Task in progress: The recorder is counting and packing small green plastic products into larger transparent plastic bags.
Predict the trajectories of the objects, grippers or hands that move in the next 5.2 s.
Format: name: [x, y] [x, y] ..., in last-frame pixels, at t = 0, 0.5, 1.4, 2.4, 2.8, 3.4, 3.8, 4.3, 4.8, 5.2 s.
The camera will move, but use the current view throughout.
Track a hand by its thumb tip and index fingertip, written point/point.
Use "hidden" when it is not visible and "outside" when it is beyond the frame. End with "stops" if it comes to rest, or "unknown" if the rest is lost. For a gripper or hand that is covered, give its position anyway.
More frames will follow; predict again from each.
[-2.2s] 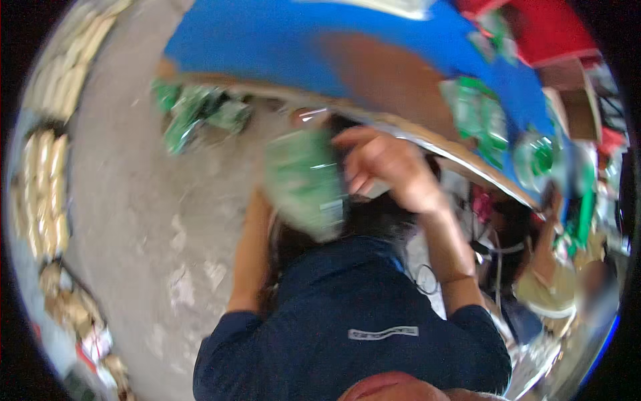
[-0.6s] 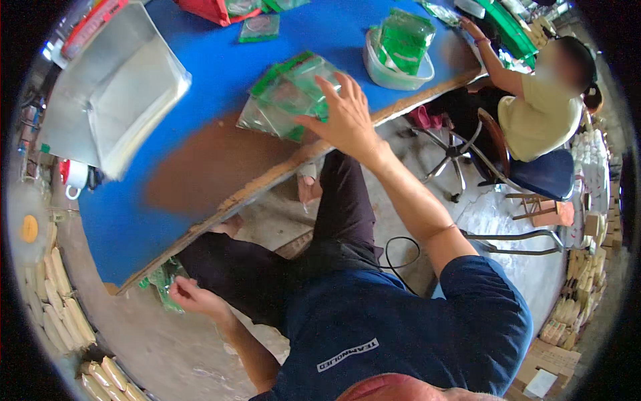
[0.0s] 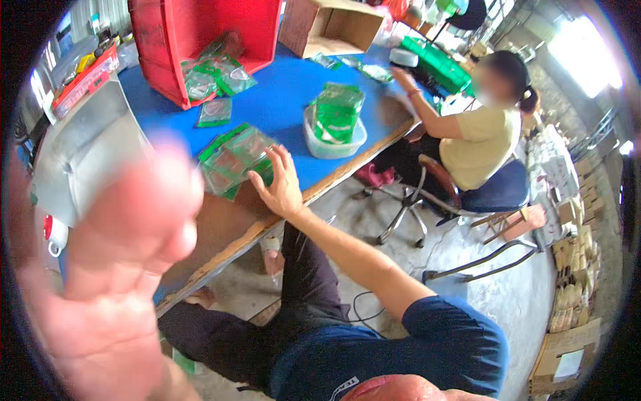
thick stack of green packets: [337, 113] [337, 113] [323, 115] [171, 232] [166, 231] [159, 241] [201, 268] [185, 256] [190, 243] [180, 240]
left hand: [90, 389]/[129, 231] [82, 186]/[207, 95] [179, 289]/[156, 235] [185, 250]/[147, 219] [183, 254]/[142, 223] [181, 263]/[149, 236] [180, 276]/[176, 265] [164, 264]/[157, 242] [101, 193]/[100, 200] [88, 190]/[92, 198]
right hand: [252, 174]/[270, 149] [248, 173]/[261, 157] [333, 111]/[354, 99] [192, 254]/[173, 201] [184, 253]/[170, 199] [190, 267]/[166, 213] [171, 240]/[175, 255] [169, 249]/[162, 245] [186, 227]/[178, 226] [176, 225]/[167, 224]

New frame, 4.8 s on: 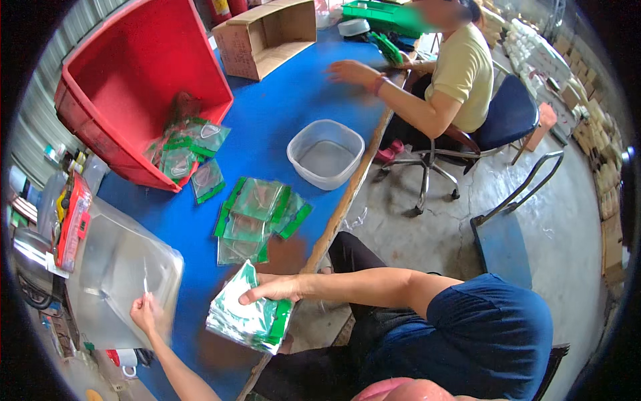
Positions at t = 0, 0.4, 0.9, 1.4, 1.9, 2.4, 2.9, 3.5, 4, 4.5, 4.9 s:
thick stack of green packets: [250, 311] [240, 312] [240, 315] [294, 292] [296, 304] [297, 318] [298, 299] [313, 269] [291, 259] [262, 291] [260, 317]
large transparent plastic bag: [143, 286] [131, 284] [134, 317] [205, 314] [202, 320] [201, 357] [220, 330] [222, 295] [231, 276] [253, 317] [253, 330]
left hand: [144, 294]/[146, 300] [131, 297]/[138, 300] [125, 310]/[128, 315] [223, 311]/[215, 313] [191, 325]/[196, 323] [230, 367]/[231, 361] [268, 337]/[264, 328] [240, 309]/[234, 306] [267, 292]/[261, 290] [339, 313]/[329, 309] [220, 293]/[203, 278]
right hand: [240, 301]/[231, 299] [230, 304]/[220, 302] [231, 306]/[220, 300] [282, 283]/[277, 273] [289, 290]/[281, 285] [292, 301]/[277, 296] [289, 288]/[278, 278] [309, 252]/[301, 248] [279, 252]/[274, 250] [251, 287]/[243, 278] [246, 319]/[229, 305]

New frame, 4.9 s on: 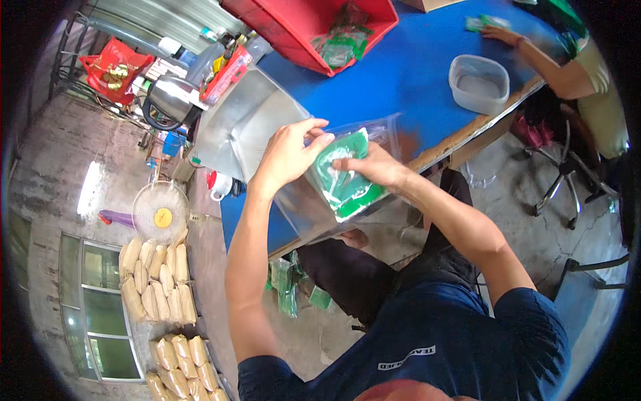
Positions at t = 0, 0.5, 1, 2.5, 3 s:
thick stack of green packets: [348, 175] [368, 206] [370, 197] [362, 169] [344, 168]
large transparent plastic bag: [335, 178] [386, 180] [385, 188] [364, 203] [358, 196]
left hand: [327, 136]/[322, 124] [439, 135]/[433, 130] [311, 204]/[336, 184] [348, 182]/[340, 160] [356, 182]/[340, 161]
right hand: [335, 166]/[331, 157] [347, 212]/[341, 206] [355, 181]/[351, 184] [352, 240]/[351, 244] [485, 116]/[478, 91]

